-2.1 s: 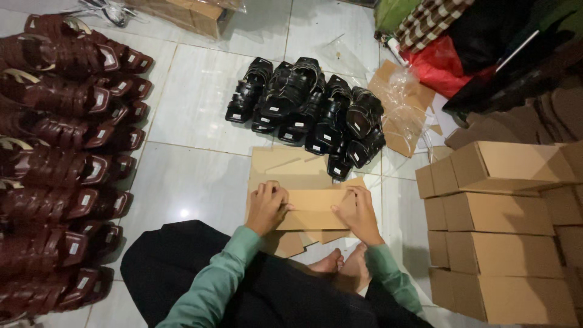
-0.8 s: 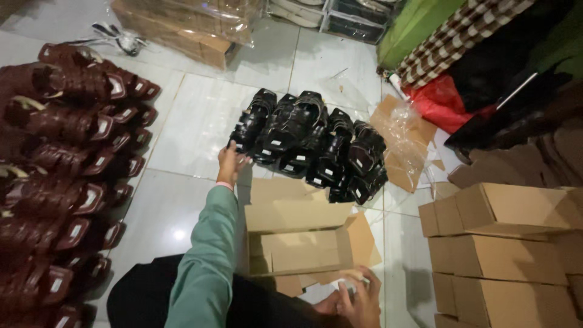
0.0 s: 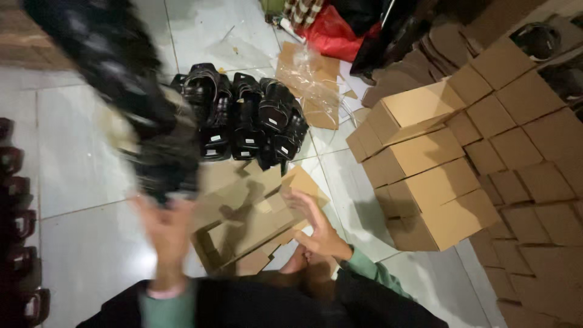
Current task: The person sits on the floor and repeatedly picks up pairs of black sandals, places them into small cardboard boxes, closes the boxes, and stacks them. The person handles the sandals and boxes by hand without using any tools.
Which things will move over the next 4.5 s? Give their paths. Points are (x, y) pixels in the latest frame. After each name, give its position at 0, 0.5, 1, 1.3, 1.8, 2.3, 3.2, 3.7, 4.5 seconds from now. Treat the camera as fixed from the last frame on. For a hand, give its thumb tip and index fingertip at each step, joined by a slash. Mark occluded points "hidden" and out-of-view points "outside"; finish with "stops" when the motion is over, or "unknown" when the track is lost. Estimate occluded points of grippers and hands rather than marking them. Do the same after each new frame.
black strappy sandal: (164, 155) (298, 215) (311, 200) (303, 205) (304, 204) (287, 226) (248, 227) stops
black strappy sandal: (105, 55) (229, 236) (232, 234) (230, 239) (242, 238) (259, 217) hidden hidden hidden
left hand: (181, 198)/(135, 185) (167, 235)/(203, 213) (201, 239)/(206, 223) (224, 255)/(218, 224) (245, 253)/(240, 221) (230, 243)/(231, 222) (213, 263)/(212, 236) (209, 257)/(217, 243) (212, 266)/(209, 241)
right hand: (294, 238)/(296, 198) (325, 191)/(315, 188) (351, 182)/(337, 178) (346, 186)/(329, 186) (346, 188)/(331, 187) (330, 206)/(322, 199) (287, 223)/(278, 204) (280, 222)/(271, 210) (286, 228)/(271, 204)

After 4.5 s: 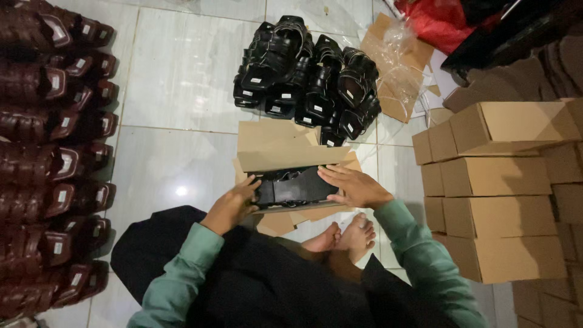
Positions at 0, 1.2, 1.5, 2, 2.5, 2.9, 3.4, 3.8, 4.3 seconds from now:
small cardboard shoe box: (293, 184) (280, 185) (288, 187) (292, 188) (297, 186) (368, 184) (556, 179) (539, 170) (539, 170)
small cardboard shoe box: hidden hidden (353, 179) (353, 179) (353, 179) (353, 179) (353, 179) (345, 183) (294, 183)
black strappy sandal: (295, 188) (279, 189) hidden hidden hidden hidden hidden hidden hidden
left hand: (254, 211)/(257, 189) (255, 208)/(243, 180) (258, 209)/(254, 183) (269, 215)/(282, 205) (285, 211)/(287, 187) (342, 212)/(339, 171) (303, 220)/(316, 207) (293, 235)/(304, 221) (263, 200)/(235, 170)
right hand: (330, 201)/(322, 175) (270, 171)/(256, 143) (316, 210)/(293, 198) (317, 217)/(302, 201) (319, 214)/(311, 200) (348, 214)/(371, 207) (555, 198)/(536, 192) (429, 213)/(441, 205) (322, 192)/(330, 183)

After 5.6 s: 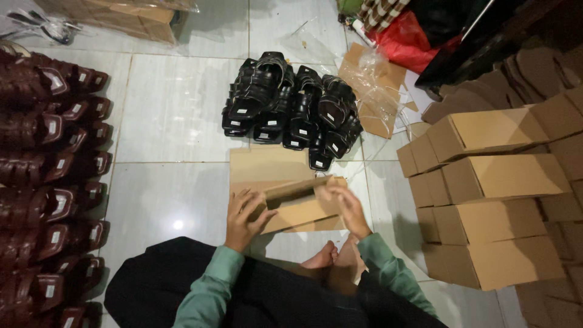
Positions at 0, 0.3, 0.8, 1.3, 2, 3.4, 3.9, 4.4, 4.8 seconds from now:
small cardboard shoe box: (296, 205) (296, 206) (290, 215) (286, 190) (291, 195) stops
black strappy sandal: (255, 95) (255, 95) (255, 95) (255, 95) (262, 89) (401, 206) (369, 217) (291, 199) (296, 199)
black strappy sandal: (271, 67) (271, 67) (271, 67) (271, 67) (278, 37) (285, 199) (286, 203) hidden hidden
left hand: (271, 213)/(262, 198) (274, 210)/(265, 207) (224, 195)/(233, 187) (226, 159)/(241, 160) (247, 108)/(239, 95) (251, 199)/(246, 184) (271, 216)/(272, 193) (264, 214)/(266, 181) (261, 214)/(265, 199)
right hand: (336, 195)/(328, 191) (317, 198)/(326, 176) (332, 199)/(336, 193) (320, 218)/(318, 203) (323, 215)/(329, 200) (431, 226)/(414, 213) (398, 233)/(394, 216) (331, 203)/(319, 189) (330, 203)/(326, 186)

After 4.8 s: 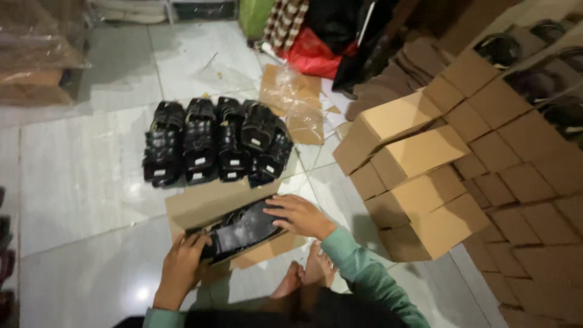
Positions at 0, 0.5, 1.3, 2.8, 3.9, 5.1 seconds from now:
black strappy sandal: (244, 231) (244, 231) (242, 231) (243, 229) (241, 233) (206, 244)
left hand: (208, 260)/(208, 242) (212, 260)/(208, 244) (200, 268)/(204, 254) (205, 256)/(204, 229) (211, 264)/(202, 236) (206, 248)/(165, 229)
right hand: (275, 226)/(266, 210) (276, 226)/(269, 210) (287, 227)/(271, 206) (285, 225)/(271, 206) (280, 239)/(270, 207) (220, 238)/(202, 224)

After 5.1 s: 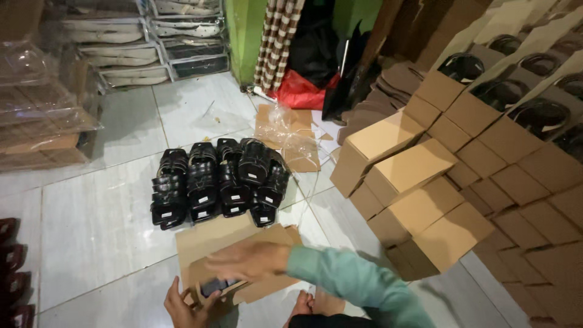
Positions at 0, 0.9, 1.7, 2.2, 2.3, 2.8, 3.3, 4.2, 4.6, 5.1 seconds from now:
small cardboard shoe box: (239, 269) (239, 276) (318, 245) (457, 213) (446, 204) (441, 198) (411, 207) stops
small cardboard shoe box: (271, 284) (271, 284) (271, 284) (271, 284) (271, 284) (252, 272) (223, 281) (227, 278) (223, 277) (221, 275)
left hand: (218, 291)/(177, 277) (230, 312)/(235, 294) (309, 280)/(287, 239) (247, 297)/(251, 274) (233, 305)/(235, 281) outside/(241, 303) outside/(181, 324) (219, 291)/(222, 285) (214, 285)/(202, 271) (222, 280)/(208, 279)
right hand: (230, 278)/(211, 266) (279, 279)/(256, 278) (311, 294)/(322, 268) (468, 226)/(459, 222) (456, 219)/(450, 212) (452, 216)/(440, 209) (275, 297)/(270, 272) (273, 257)/(267, 246) (270, 258)/(265, 256) (264, 255)/(267, 230)

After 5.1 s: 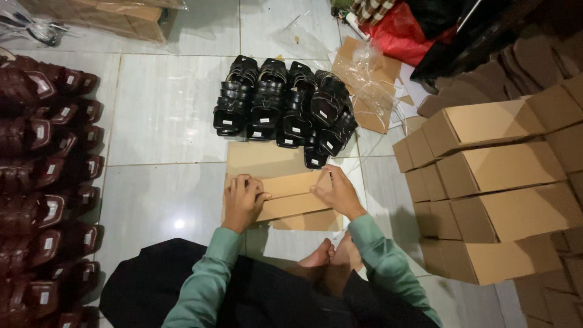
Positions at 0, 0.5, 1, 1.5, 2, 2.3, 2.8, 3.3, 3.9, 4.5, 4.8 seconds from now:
small cardboard shoe box: (290, 195) (267, 211) (256, 183) (261, 187) stops
black strappy sandal: (232, 107) (232, 107) (232, 107) (235, 97) (314, 153) (337, 213) (346, 203) (345, 194) (280, 190) stops
black strappy sandal: (243, 72) (243, 72) (243, 72) (244, 66) (312, 55) (294, 198) (282, 196) (274, 187) hidden hidden hidden
left hand: (269, 196)/(258, 189) (217, 179)/(210, 176) (215, 153)/(228, 155) (222, 108)/(218, 104) (294, 203)/(282, 166) (236, 194)/(265, 163) (248, 191)/(253, 184) (255, 195)/(256, 173) (249, 209)/(250, 184) (246, 200)/(251, 193) (238, 216)/(244, 205)
right hand: (314, 190)/(325, 167) (310, 230)/(320, 194) (312, 207)/(310, 198) (315, 216)/(314, 207) (352, 190)/(338, 165) (341, 193)/(336, 193) (355, 179)/(353, 187) (384, 208)/(367, 184) (308, 197)/(303, 179) (307, 201)/(306, 183) (323, 199)/(316, 180)

